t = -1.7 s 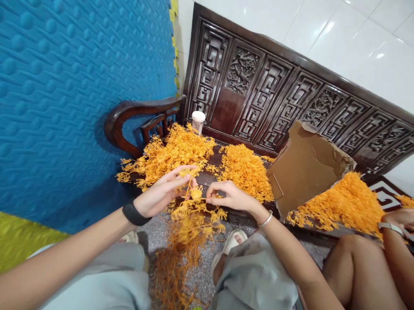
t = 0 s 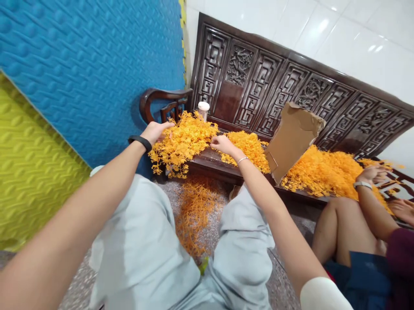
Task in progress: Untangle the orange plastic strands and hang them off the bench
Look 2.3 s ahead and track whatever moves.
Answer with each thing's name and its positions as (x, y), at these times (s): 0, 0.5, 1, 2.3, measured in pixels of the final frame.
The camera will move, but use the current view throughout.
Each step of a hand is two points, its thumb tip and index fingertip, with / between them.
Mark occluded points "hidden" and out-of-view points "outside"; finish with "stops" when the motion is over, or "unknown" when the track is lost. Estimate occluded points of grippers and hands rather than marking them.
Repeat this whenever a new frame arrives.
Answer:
left hand: (175, 126)/(172, 136) (178, 152)/(163, 152) (177, 152)/(165, 150) (179, 147)/(167, 144)
right hand: (212, 146)/(213, 147) (211, 151)/(207, 147) (221, 152)/(216, 143) (222, 144)/(216, 132)

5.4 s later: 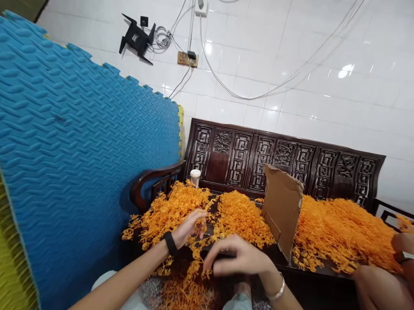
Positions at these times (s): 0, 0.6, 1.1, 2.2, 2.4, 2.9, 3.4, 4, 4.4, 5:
orange plastic branching strand: (198, 251) (217, 238) (224, 239) (210, 240) (205, 250) (216, 238) (213, 240) (208, 231) (203, 242) (212, 247)
left hand: (208, 211)/(209, 216) (218, 208)/(220, 215) (225, 218)/(226, 228) (209, 215)/(211, 224) (213, 217)/(213, 226) (220, 209)/(221, 216) (212, 208)/(213, 216) (210, 210)/(210, 218) (212, 210)/(215, 225) (225, 222)/(222, 228)
right hand: (216, 250)/(206, 249) (226, 202)/(226, 205) (245, 197)/(244, 199) (216, 220)/(215, 219) (219, 220)/(216, 220) (225, 208)/(226, 210) (239, 203)/(238, 200) (216, 217)/(213, 216) (216, 221)/(216, 211) (229, 212)/(229, 213)

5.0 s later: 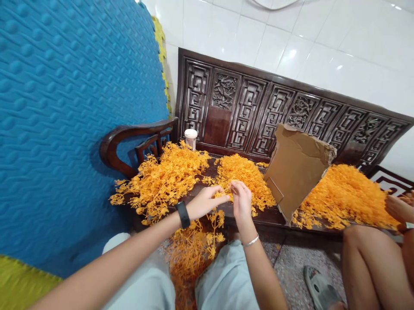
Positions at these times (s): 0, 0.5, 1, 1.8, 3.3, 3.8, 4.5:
orange plastic branching strand: (212, 222) (225, 218) (216, 229) (204, 218) hidden (188, 212) (199, 226)
left hand: (229, 196)/(225, 201) (241, 196)/(237, 206) (229, 184)/(232, 195) (219, 176)/(225, 191) unknown
right hand: (233, 182)/(233, 182) (252, 173)/(253, 173) unknown

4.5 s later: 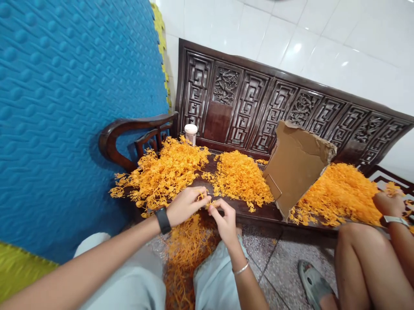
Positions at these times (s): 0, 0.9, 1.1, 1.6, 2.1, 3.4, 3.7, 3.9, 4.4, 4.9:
orange plastic branching strand: (197, 220) (196, 226) (211, 227) (194, 206) (192, 210) (192, 217) (205, 213) (194, 232) (185, 214) (197, 202)
left hand: (212, 198)/(205, 206) (215, 197)/(212, 203) (219, 203)/(211, 214) (204, 181)/(195, 192) (201, 175)/(197, 187) (204, 188)/(199, 197) (210, 195)/(202, 208) (209, 200)/(201, 211) (200, 188)/(192, 198) (198, 180)/(199, 188)
right hand: (212, 205)/(213, 213) (226, 178)/(224, 186) (239, 171)/(239, 175) (234, 169)/(236, 170) (200, 197)/(199, 188) (206, 195)/(205, 198) (247, 182)/(244, 182) (258, 181)/(258, 177) unknown

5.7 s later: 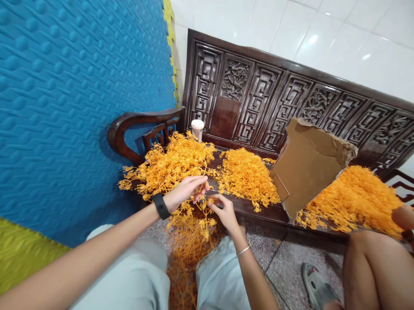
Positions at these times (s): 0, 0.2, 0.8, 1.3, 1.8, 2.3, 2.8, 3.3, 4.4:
orange plastic branching strand: (201, 212) (205, 210) (240, 218) (249, 217) (213, 222) (202, 251) (211, 222) (208, 226) (220, 212)
left hand: (210, 178)/(209, 190) (212, 183)/(207, 194) (241, 221)/(233, 237) (250, 226)/(243, 244) (217, 227)/(209, 250) (214, 221)/(205, 242) (212, 198)/(203, 216) (215, 200)/(206, 217) (217, 196)/(204, 210)
right hand: (210, 203)/(209, 199) (222, 203)/(221, 199) (251, 212)/(250, 211) (265, 205)/(265, 204) (297, 223)/(300, 222) (255, 214)/(257, 201) (231, 221)/(226, 215) (215, 220)/(214, 216) (252, 188)/(251, 190)

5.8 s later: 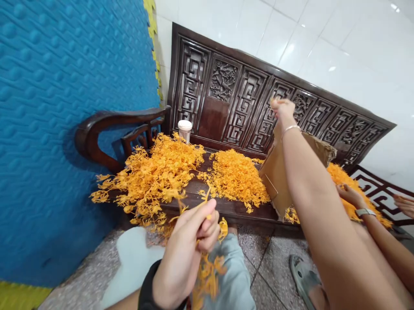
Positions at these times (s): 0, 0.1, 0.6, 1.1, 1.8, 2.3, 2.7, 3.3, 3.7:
orange plastic branching strand: (208, 254) (212, 248) (230, 247) (231, 235) (225, 220) (212, 219) (215, 240) (220, 261) (215, 243)
small orange plastic sprig: (274, 103) (265, 122) hidden hidden hidden hidden hidden hidden hidden
left hand: (215, 200)/(202, 231) (220, 201)/(209, 228) (236, 210)/(227, 229) (230, 189)/(224, 203) (233, 181)/(224, 199) (228, 187)/(219, 204) (237, 195)/(228, 211) (228, 231)/(214, 256) (226, 218)/(210, 242)
right hand: (272, 107)/(270, 111) (265, 120)/(265, 122) (250, 149)/(249, 149) (251, 143)/(249, 145) (233, 208)/(230, 202) (216, 210)/(215, 209) (228, 211)/(228, 215) (258, 201)/(257, 201) (255, 161)/(257, 153)

